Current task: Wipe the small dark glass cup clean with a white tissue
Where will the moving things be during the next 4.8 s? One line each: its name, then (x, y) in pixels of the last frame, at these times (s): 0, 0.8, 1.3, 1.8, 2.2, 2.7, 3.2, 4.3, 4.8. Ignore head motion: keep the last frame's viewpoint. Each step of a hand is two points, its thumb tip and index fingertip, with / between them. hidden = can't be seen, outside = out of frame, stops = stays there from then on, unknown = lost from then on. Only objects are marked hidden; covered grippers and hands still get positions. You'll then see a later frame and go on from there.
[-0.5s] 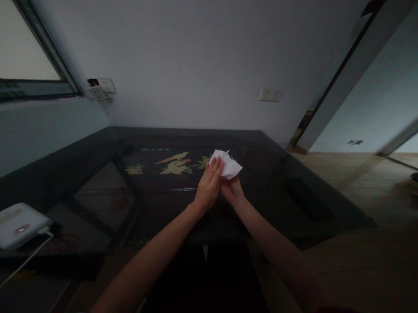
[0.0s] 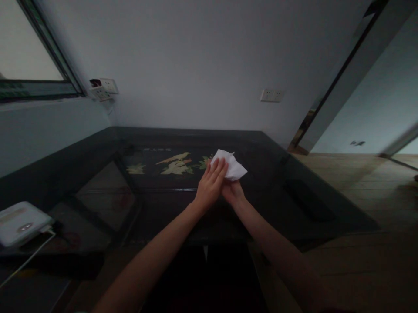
small dark glass cup: hidden (228, 167) (225, 167) (222, 168) (225, 167) (217, 167) (219, 171) (230, 169) (225, 169)
white tissue: (229, 165) (219, 160) (213, 163) (212, 164) (214, 165) (205, 165) (207, 161) (221, 166) (225, 172)
left hand: (221, 179)/(227, 164) (213, 172)/(215, 155) (210, 169)/(212, 158) (209, 168)/(212, 161) (211, 169)/(211, 158) (204, 164)/(208, 161) (211, 167)/(210, 160) (222, 181)/(225, 162) (227, 188)/(235, 172)
right hand: (228, 167)/(223, 163) (233, 163)/(223, 162) (233, 165)/(224, 164) (231, 166)/(222, 164) (229, 166)/(225, 163) (213, 178)/(224, 156) (211, 182)/(219, 159) (239, 162)/(220, 163) (236, 164)/(221, 167)

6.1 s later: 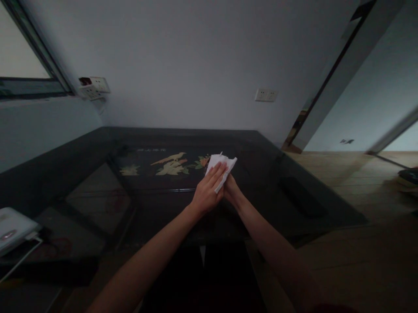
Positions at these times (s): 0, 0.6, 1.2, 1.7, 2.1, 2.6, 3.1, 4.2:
white tissue: (221, 170) (206, 164) (215, 167) (202, 162) (206, 165) (209, 167) (220, 171) (210, 166)
left hand: (223, 186)/(231, 169) (209, 174)/(211, 161) (214, 178)/(218, 161) (201, 167)/(207, 168) (207, 171)/(212, 169) (211, 176)/(216, 170) (222, 185)/(226, 166) (213, 176)/(214, 164)
right hand: (222, 167)/(210, 169) (220, 169)/(213, 165) (219, 167)/(216, 164) (220, 167)/(212, 165) (231, 161)/(218, 162) (235, 160)/(223, 160) (229, 162)/(219, 163) (223, 165)/(214, 164)

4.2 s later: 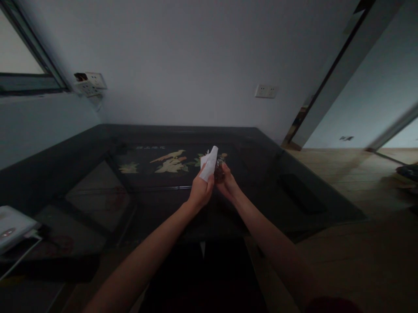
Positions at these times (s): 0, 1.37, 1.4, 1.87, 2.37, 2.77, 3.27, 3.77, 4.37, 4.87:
white tissue: (209, 163) (207, 164) (207, 164) (215, 170) (206, 164) (203, 162) (218, 168) (206, 162) (206, 164) (214, 169)
left hand: (212, 174)/(213, 161) (209, 172)/(213, 169) (209, 172)/(213, 170) (215, 181)/(218, 174) (209, 172)/(213, 169) (206, 169)/(211, 167) (217, 180)/(221, 166) (209, 171)/(210, 159) (211, 173)/(213, 167) (217, 180)/(217, 166)
right hand: (222, 163)/(213, 162) (225, 161)/(217, 161) (226, 160)/(217, 160) (224, 161)/(218, 161) (218, 165)/(214, 162) (215, 167)/(212, 165) (230, 158)/(221, 160) (221, 163)/(213, 164) (227, 160)/(218, 161) (223, 162)/(217, 161)

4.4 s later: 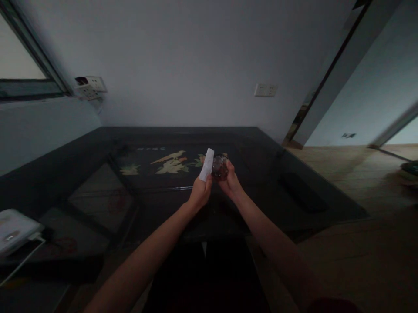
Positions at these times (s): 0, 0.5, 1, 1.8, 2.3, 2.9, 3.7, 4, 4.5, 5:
small dark glass cup: (219, 169) (223, 170) (219, 167) (243, 158) (246, 169) (244, 170) (241, 172) stops
white tissue: (206, 164) (215, 169) (208, 165) (211, 175) (213, 180) (215, 183) (217, 189) (219, 188) (234, 198) (254, 197)
left hand: (212, 174)/(213, 167) (217, 180)/(217, 166) (216, 176)/(216, 164) (207, 173)/(210, 169) (205, 172)/(208, 171) (211, 175)/(210, 173) (211, 183)/(210, 175) (214, 191)/(216, 181) (232, 205)/(234, 191) (258, 210)/(256, 194)
right hand: (227, 160)/(218, 161) (224, 162)/(217, 161) (218, 166)/(216, 163) (237, 165)/(245, 149) (239, 176)/(247, 158) (238, 177)/(245, 160) (236, 178)/(242, 165) (236, 178)/(242, 165) (235, 178)/(241, 164) (266, 156)/(260, 155)

